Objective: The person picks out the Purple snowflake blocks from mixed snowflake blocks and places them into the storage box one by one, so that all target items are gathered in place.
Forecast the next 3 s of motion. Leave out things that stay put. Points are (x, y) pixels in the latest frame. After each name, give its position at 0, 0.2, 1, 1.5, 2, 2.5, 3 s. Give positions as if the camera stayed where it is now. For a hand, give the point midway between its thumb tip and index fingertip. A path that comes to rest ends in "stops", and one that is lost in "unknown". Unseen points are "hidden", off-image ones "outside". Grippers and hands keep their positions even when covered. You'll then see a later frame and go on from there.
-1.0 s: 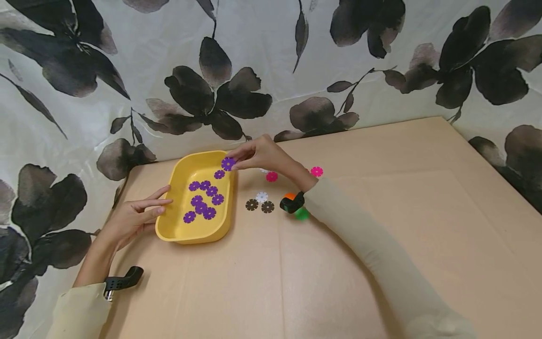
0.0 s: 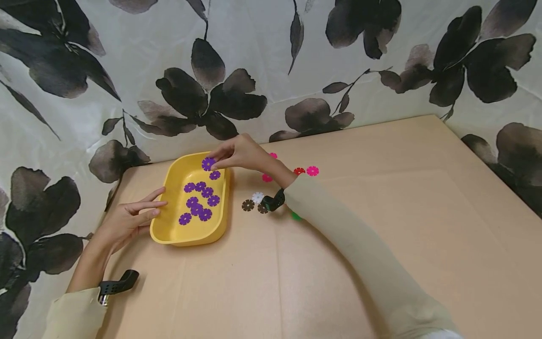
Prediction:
purple snowflake block: (209, 164) (207, 162) (198, 162) (197, 164) (196, 166) (192, 168) (195, 179)
right hand: (208, 163) (205, 161) (197, 159) (196, 162) (194, 163) (188, 167) (192, 167)

